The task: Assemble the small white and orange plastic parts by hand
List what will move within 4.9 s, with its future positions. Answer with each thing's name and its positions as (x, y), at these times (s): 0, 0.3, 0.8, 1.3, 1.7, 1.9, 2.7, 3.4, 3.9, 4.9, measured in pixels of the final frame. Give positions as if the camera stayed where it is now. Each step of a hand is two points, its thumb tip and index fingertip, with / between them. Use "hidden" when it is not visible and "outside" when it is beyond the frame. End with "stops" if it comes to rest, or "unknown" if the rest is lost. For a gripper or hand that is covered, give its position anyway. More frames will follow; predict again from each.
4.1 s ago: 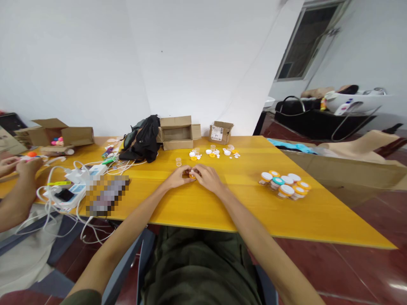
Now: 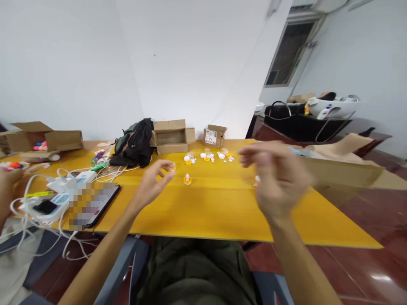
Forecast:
small clear plastic cup: (172, 168) (172, 168) (172, 168) (172, 168) (172, 168) (172, 168) (173, 167) (191, 168) (192, 176) (192, 179)
left hand: (172, 175)/(172, 168) (190, 187)/(187, 179) (191, 185)/(186, 183) stops

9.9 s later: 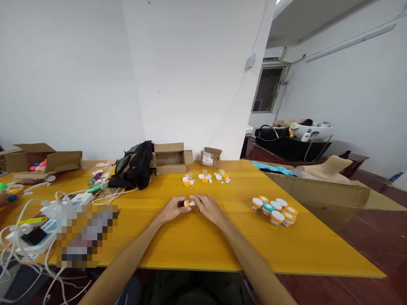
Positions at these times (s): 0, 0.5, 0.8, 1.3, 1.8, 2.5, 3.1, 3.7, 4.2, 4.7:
right hand: (191, 198)/(192, 206) (190, 200)/(192, 205) (189, 202)/(191, 205) (189, 203)/(191, 203) (188, 206)/(191, 203) (190, 202)/(193, 206) stops

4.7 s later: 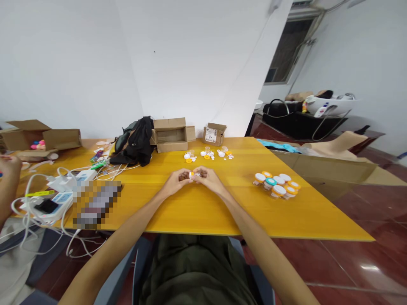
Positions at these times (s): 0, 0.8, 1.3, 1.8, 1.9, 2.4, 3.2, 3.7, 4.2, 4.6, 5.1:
small clear plastic cup: (196, 175) (196, 175) (196, 175) (195, 175) (195, 176) (195, 176) (192, 174) (186, 171) (187, 173) stops
left hand: (194, 181)/(193, 177) (191, 172)/(190, 177) (191, 172)/(189, 174) (190, 170)/(188, 175) (191, 171)/(188, 178) (192, 178)/(189, 175) stops

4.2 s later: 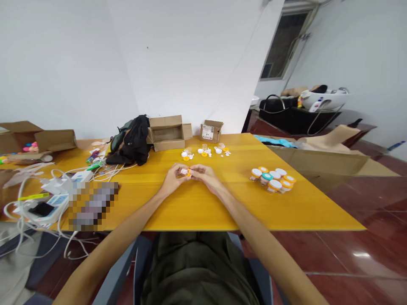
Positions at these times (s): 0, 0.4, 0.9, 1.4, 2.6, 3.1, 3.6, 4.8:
right hand: (188, 173)/(189, 170) (188, 175)/(188, 171) (188, 169)/(188, 176) (187, 171)/(182, 170) (186, 170)/(186, 176) (185, 172)/(186, 172) (186, 167)/(191, 181) (189, 168)/(188, 172)

